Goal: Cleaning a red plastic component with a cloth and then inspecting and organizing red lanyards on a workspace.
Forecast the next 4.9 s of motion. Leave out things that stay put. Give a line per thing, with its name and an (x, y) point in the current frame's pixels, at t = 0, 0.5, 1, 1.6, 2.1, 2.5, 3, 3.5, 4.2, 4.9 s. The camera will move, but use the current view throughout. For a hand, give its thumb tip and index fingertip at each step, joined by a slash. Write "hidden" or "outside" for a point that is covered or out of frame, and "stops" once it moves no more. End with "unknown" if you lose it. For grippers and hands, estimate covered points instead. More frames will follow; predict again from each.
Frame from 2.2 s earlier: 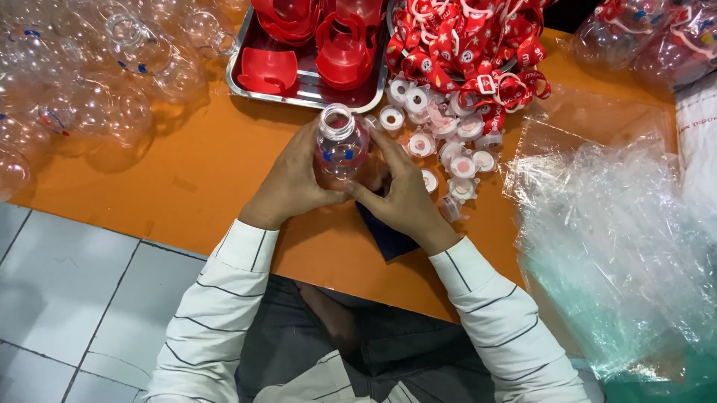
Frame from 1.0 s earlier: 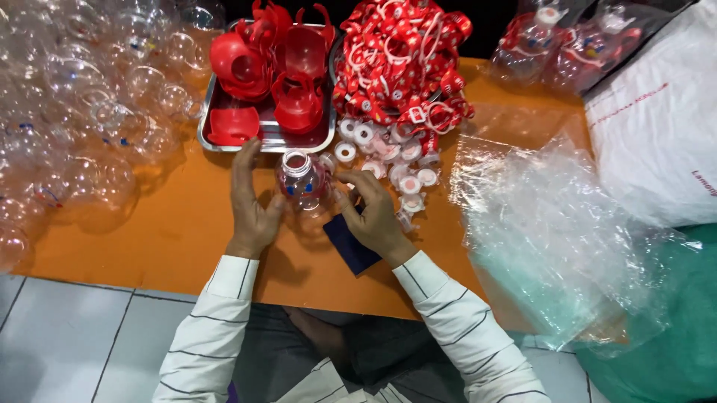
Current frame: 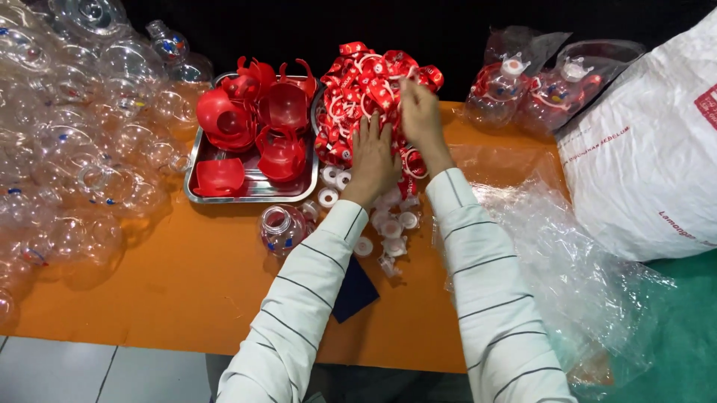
red Mixue lanyard with pink ring: hidden (426, 80) (443, 207) (348, 323) (375, 318) (379, 299) (332, 313) (322, 301) (376, 314) (407, 333)
left hand: (398, 158)/(392, 127) (407, 164)/(386, 114) (371, 264)/(375, 157) (353, 279)/(369, 243) (313, 314)/(318, 268) (222, 292)/(225, 268) (196, 325)/(195, 289) (172, 301)/(177, 268) (261, 319)/(257, 288) (362, 315)/(366, 298)
right hand: (403, 85)/(395, 92) outside (511, 110)/(518, 89) (353, 313)/(361, 257) (459, 286)/(461, 257) (539, 279)/(562, 250) (479, 282)/(480, 265) (473, 279)/(464, 278) (509, 278)/(515, 258) (459, 278)/(467, 257)

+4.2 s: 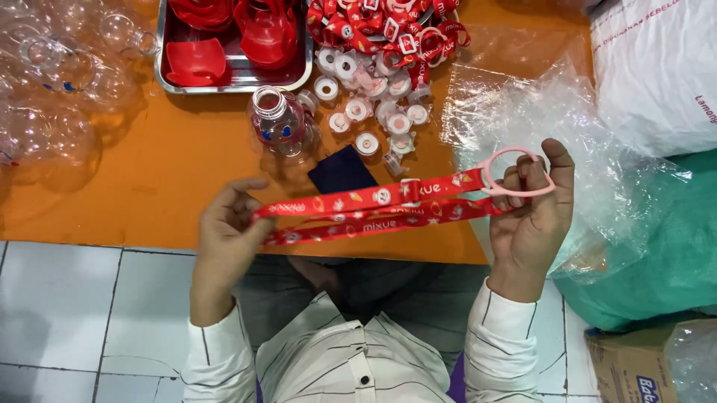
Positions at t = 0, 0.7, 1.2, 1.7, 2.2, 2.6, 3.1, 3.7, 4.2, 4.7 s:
red Mixue lanyard with pink ring: (392, 208) (432, 217) (411, 212) (392, 239) (376, 229) (373, 226) (368, 225) (347, 228) (390, 195) (386, 206)
left hand: (270, 217)/(263, 186) (382, 203)/(387, 186) (353, 213)/(357, 184) (360, 219)/(371, 197) (346, 208)/(359, 192) (342, 207)/(353, 186) (334, 223)/(326, 161) (264, 223)/(262, 178) (264, 207)/(260, 192) (236, 227)/(245, 212)
right hand: (538, 165)/(546, 145) (498, 153)/(508, 130) (481, 162)/(484, 153) (375, 282)/(373, 202) (358, 235)/(362, 205) (368, 233)/(369, 201) (381, 240)/(383, 211) (426, 231)/(413, 183) (517, 164)/(531, 141) (525, 178)/(530, 152)

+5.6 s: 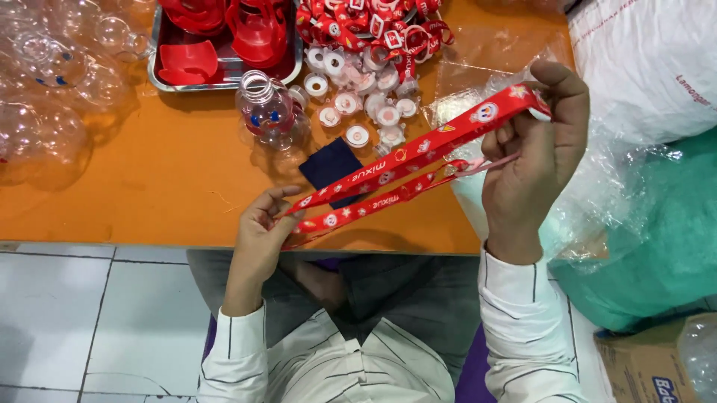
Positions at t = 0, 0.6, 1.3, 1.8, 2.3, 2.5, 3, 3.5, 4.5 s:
red Mixue lanyard with pink ring: (409, 170) (395, 185) (383, 191) (381, 189) (394, 186) (393, 190) (399, 185) (382, 159) (324, 195)
left hand: (297, 208)/(299, 190) (418, 233)/(404, 214) (432, 223)/(428, 219) (425, 233)/(428, 229) (394, 227)/(392, 205) (402, 199)/(392, 125) (260, 197)/(256, 172) (255, 197)/(249, 181) (302, 147)/(336, 130)
right hand: (520, 113)/(534, 75) (404, 79)/(439, 52) (379, 91)/(424, 66) (379, 86)/(423, 63) (383, 105)/(416, 56) (386, 166)/(364, 92) (528, 174)/(520, 72) (515, 97)/(504, 66) (316, 175)/(297, 89)

